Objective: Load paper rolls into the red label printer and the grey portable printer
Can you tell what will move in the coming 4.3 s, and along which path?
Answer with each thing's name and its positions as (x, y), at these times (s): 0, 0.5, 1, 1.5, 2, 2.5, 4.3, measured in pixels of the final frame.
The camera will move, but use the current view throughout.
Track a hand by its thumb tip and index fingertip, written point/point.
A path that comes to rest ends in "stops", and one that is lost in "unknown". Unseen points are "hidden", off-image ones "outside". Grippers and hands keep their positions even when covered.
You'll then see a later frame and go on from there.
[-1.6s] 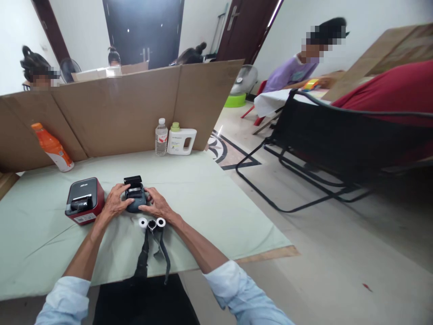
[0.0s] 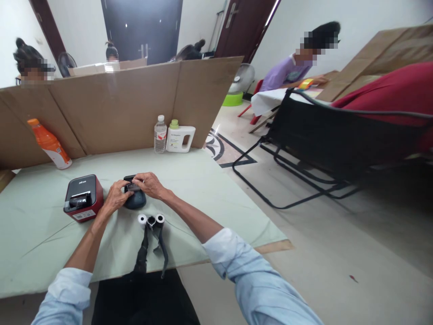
small paper roll with short grey tail: (133, 186) (139, 187) (150, 194) (171, 209) (170, 214) stops
left hand: (132, 192)/(132, 185) (133, 193)/(135, 187) (148, 196)/(153, 192) (167, 210)/(177, 207) (136, 225)/(145, 222) (153, 221)/(161, 214) unknown
right hand: (133, 181)/(133, 186) (147, 180)/(148, 185) (171, 203)/(169, 205) (184, 239)/(184, 244) (178, 235)/(178, 231) (178, 227)/(177, 223) (150, 205)/(144, 203)

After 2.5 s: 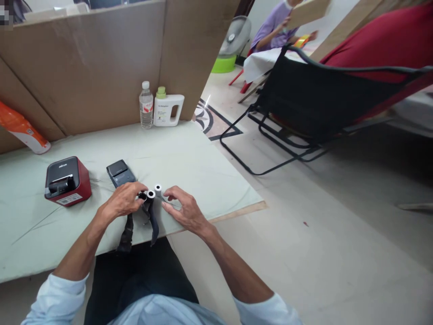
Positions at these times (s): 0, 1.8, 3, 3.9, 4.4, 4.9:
thin paper roll with black core: (143, 196) (143, 196) (143, 196) (143, 196) (136, 200) (132, 198)
right hand: (164, 202)/(164, 198) (137, 185)/(130, 183) (187, 216)/(183, 197) (202, 225)/(198, 208) (152, 209)/(143, 200) (148, 197)/(139, 189)

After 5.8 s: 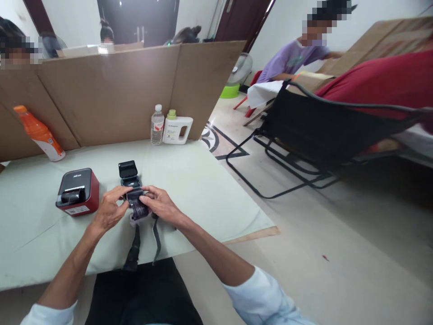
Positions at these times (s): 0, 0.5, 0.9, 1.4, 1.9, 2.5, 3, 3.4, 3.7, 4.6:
thin paper roll with black core: (135, 195) (133, 184) (132, 183) (133, 183) (133, 184) (132, 186) (130, 184) (130, 185) hidden hidden
left hand: (126, 199)/(136, 190) (124, 185)/(131, 177) (125, 186)/(131, 176) (127, 183)/(130, 177) (128, 184)/(131, 179) (128, 184)/(131, 183) (123, 181)/(115, 171) (124, 181)/(122, 168) (128, 199)/(128, 182) (130, 204)/(128, 185)
right hand: (138, 199)/(137, 192) (136, 190)/(137, 183) (138, 189)/(137, 185) (137, 189)/(136, 186) (138, 191)/(135, 189) (141, 201)/(132, 191) (136, 194)/(136, 195) (138, 195)/(138, 199) (138, 196)/(137, 200) (138, 196)/(133, 185)

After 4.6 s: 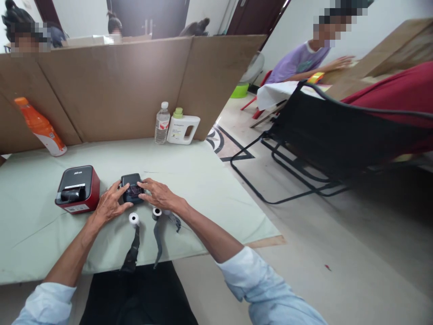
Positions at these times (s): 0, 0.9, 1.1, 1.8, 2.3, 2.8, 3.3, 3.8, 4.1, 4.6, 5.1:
grey portable printer: (132, 189) (129, 188) (126, 188) (164, 174) (172, 178) stops
red label printer: (78, 190) (78, 190) (78, 190) (78, 190) (78, 190) (78, 190) (77, 194) (83, 192) (115, 181) (124, 183) (124, 184)
left hand: (130, 204)/(129, 185) (125, 202)/(123, 180) (122, 201)/(119, 179) (159, 187)/(161, 163) (152, 184)/(155, 171) (115, 228)/(120, 215) (72, 215)/(63, 197) (84, 209)/(78, 194) (113, 200)/(107, 183) (122, 204)/(116, 183) (115, 199)/(114, 180)
right hand: (139, 196)/(135, 185) (139, 192)/(135, 192) (136, 190)/(133, 192) (175, 176)/(170, 170) (191, 182)/(187, 178) (176, 207)/(170, 206) (103, 213)/(103, 191) (94, 213)/(91, 193) (124, 201)/(119, 183) (135, 200)/(129, 184) (134, 195)/(131, 174)

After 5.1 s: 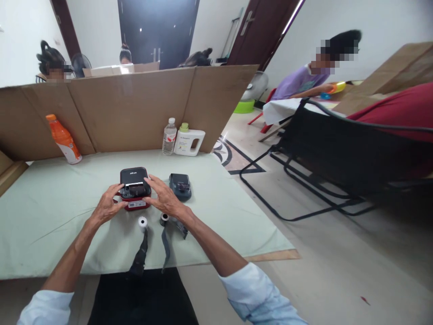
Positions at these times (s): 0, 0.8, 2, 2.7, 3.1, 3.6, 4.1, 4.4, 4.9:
paper roll with long dark tail: hidden hidden hidden (133, 188) (133, 187) (134, 168) (184, 198) (189, 211) (186, 214)
left hand: (126, 202)/(125, 185) (126, 197)/(127, 181) (126, 201)/(126, 193) (124, 196)/(125, 191) (126, 191)/(130, 182) (135, 178)/(136, 175) (182, 199)/(190, 201) (184, 212)/(189, 214) (181, 211)/(185, 213)
right hand: (144, 199)/(141, 180) (140, 195)/(135, 189) (143, 200)/(135, 196) (142, 200)/(135, 195) (139, 181)/(133, 182) (145, 161)/(141, 167) (220, 217)/(221, 224) (220, 236)/(222, 244) (207, 237)/(208, 245)

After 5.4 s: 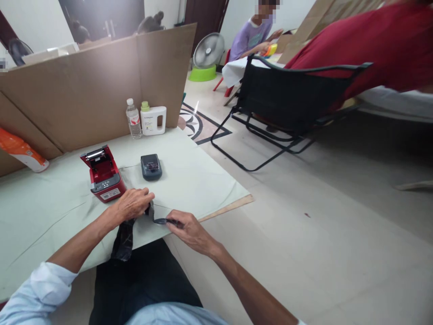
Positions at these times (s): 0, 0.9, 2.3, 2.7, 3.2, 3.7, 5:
white paper roll with wide black tail: hidden (119, 213) (104, 205) (105, 203) (103, 199) (101, 199) (96, 215)
left hand: (144, 201)/(148, 203) (115, 217)/(123, 206) (96, 210)/(104, 202) (95, 209)/(104, 204) (94, 206)/(103, 199) (92, 205)/(102, 196) (98, 226)/(110, 197)
right hand: (168, 223)/(167, 229) (159, 224)/(153, 206) (121, 207)/(121, 205) (106, 200)/(110, 201) (103, 196)/(107, 195) (103, 194)/(105, 197) (92, 213)/(99, 212)

